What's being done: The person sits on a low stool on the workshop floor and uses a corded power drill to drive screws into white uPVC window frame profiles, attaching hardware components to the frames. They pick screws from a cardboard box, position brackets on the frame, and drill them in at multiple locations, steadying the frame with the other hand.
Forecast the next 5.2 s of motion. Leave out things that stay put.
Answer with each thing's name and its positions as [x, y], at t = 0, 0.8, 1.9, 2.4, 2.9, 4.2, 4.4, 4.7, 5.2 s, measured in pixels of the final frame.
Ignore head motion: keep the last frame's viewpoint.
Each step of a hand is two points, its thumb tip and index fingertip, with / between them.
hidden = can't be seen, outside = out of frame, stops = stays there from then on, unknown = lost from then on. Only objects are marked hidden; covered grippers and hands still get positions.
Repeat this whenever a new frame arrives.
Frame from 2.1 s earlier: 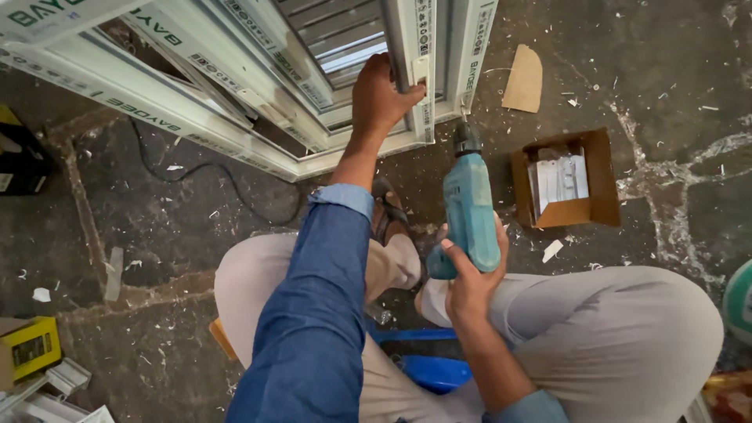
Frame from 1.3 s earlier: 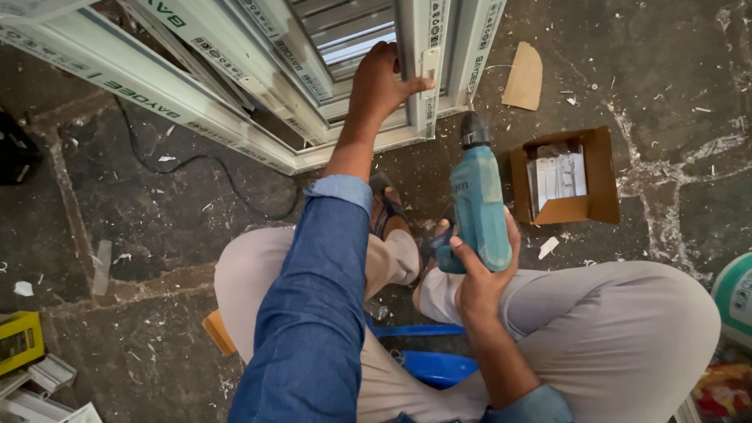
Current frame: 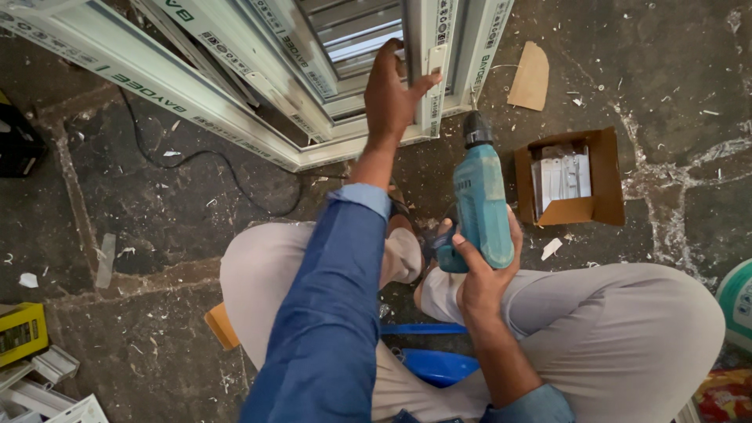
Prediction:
teal corded power drill: [481, 200] [480, 200] hidden [482, 199] [481, 199] [470, 173] stops
left hand: [441, 77]/[405, 50] [434, 77]/[425, 83] [436, 76]/[430, 83] [440, 72]/[423, 93] [444, 72]/[415, 46] stops

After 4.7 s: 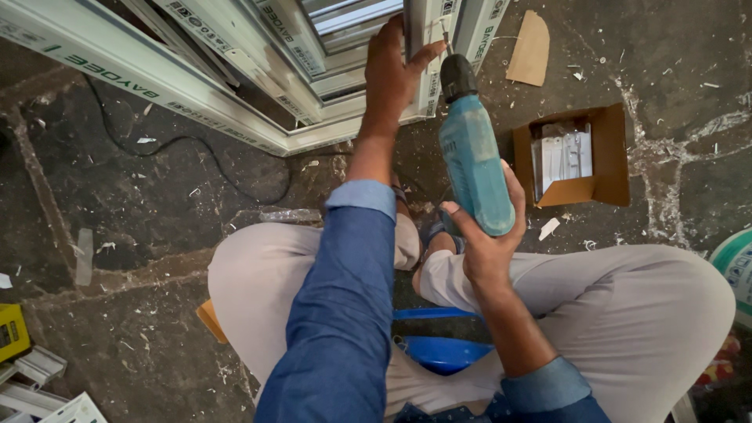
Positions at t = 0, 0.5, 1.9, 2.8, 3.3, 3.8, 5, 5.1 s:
teal corded power drill: [474, 159] [472, 158] [479, 150] [478, 144] [473, 149] [498, 182] [475, 199] [473, 199]
white uPVC window sash frame: [430, 31] [430, 33] [434, 37] hidden hidden [447, 70] stops
right hand: [448, 208]/[499, 163] [447, 202]/[497, 158] [458, 196]/[510, 149] [460, 192]/[510, 140] [456, 195]/[500, 144] [475, 229]/[518, 188] [469, 244]/[491, 189] [470, 247]/[490, 191]

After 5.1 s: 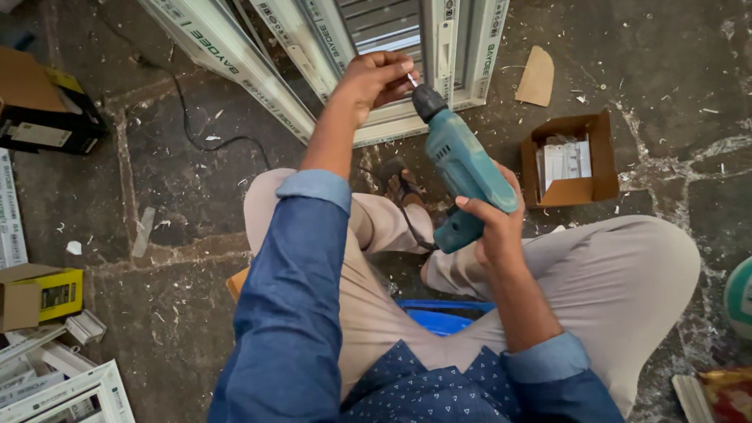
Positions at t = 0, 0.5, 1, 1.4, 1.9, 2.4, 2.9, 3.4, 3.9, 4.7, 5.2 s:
teal corded power drill: [468, 166] [467, 164] [464, 169] [464, 168] [466, 169] [485, 161] [517, 161] [512, 164] [498, 171] [467, 172] [466, 172]
small metal screw: [409, 75] [408, 73] [399, 81] [406, 79] [410, 81] [450, 66] [503, 46] [495, 54] [475, 75] [446, 82] [449, 85]
left hand: [404, 65]/[408, 60] [397, 67]/[401, 63] [403, 66]/[397, 79] [409, 59]/[405, 73] [413, 62]/[409, 77] [435, 58]/[445, 80] [443, 76]/[425, 38] [450, 72]/[427, 38] [450, 73]/[430, 40] [454, 73]/[435, 47] [453, 74]/[432, 41]
right hand: [464, 205]/[484, 162] [466, 206]/[486, 162] [466, 211]/[482, 166] [463, 209]/[481, 165] [464, 209]/[482, 167] [477, 204]/[506, 166] [507, 201]/[535, 170] [502, 201]/[530, 171] [490, 202]/[514, 176] [466, 192]/[476, 173] [465, 193]/[469, 175]

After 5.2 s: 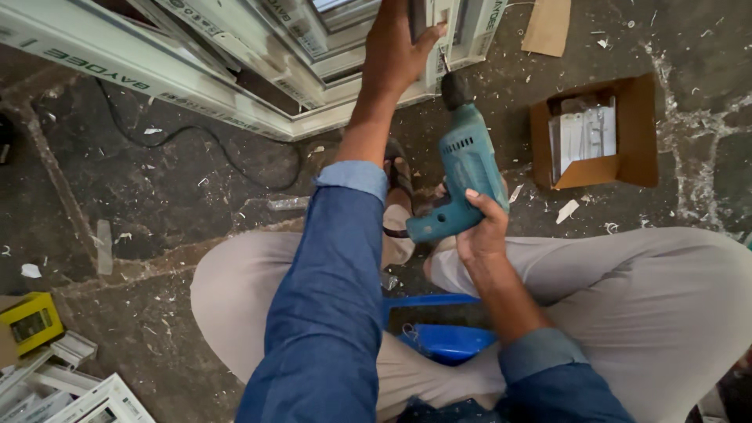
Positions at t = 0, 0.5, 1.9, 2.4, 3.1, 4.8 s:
teal corded power drill: [469, 165] [469, 164] [468, 162] [461, 163] [462, 156] [455, 148]
right hand: [471, 195]/[472, 165] [470, 195]/[477, 167] [465, 194]/[479, 161] [453, 193]/[470, 163] [452, 189]/[475, 157] [432, 182]/[476, 150]

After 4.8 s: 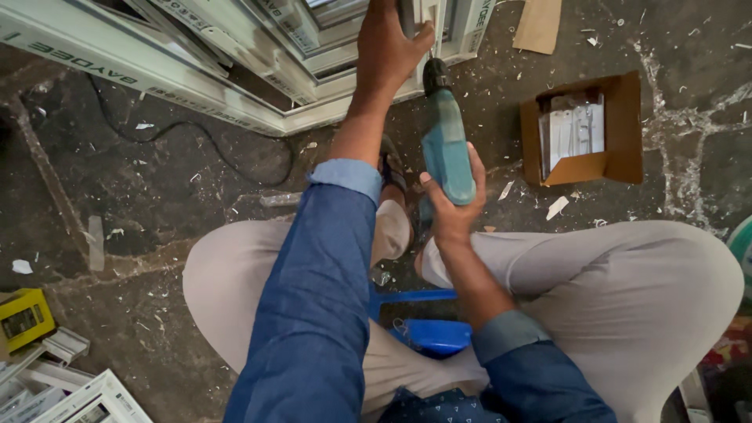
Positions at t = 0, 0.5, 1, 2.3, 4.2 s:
teal corded power drill: [447, 143] [442, 155] [368, 135] [391, 146] [409, 118]
white uPVC window sash frame: [427, 19] [334, 71] [207, 141] outside hidden
right hand: [423, 177]/[467, 145] [424, 187]/[461, 159] [359, 174]/[392, 132] [390, 169]/[401, 123] [398, 128]/[424, 98]

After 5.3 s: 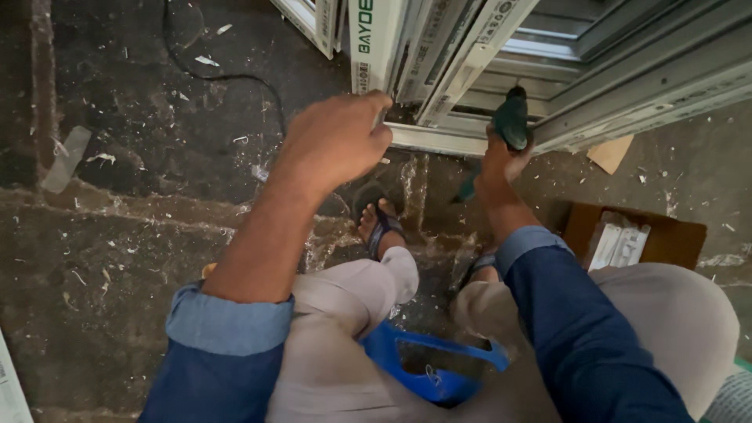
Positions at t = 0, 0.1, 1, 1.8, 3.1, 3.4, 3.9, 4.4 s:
teal corded power drill: [509, 123] [508, 123] [504, 130] [547, 183] [583, 182] [572, 190] [581, 201] [578, 206]
white uPVC window sash frame: [452, 53] [458, 55] [469, 57] [526, 35] [634, 62] stops
small metal screw: hidden hidden hidden hidden [521, 28] [505, 39] [499, 38] [494, 53]
left hand: [379, 131]/[382, 100] [380, 131]/[384, 99] [385, 123]/[385, 92] [490, 58]/[473, 65] [503, 10]/[513, 10] [493, 32]/[499, 23] [487, 23]/[480, 44] [490, 34]/[482, 49]
right hand: [492, 119]/[533, 115] [491, 120]/[530, 116] [488, 130]/[521, 124] [535, 200]/[562, 175] [570, 244]/[613, 183] [566, 249]/[604, 189] [584, 263]/[610, 194] [587, 267]/[605, 197]

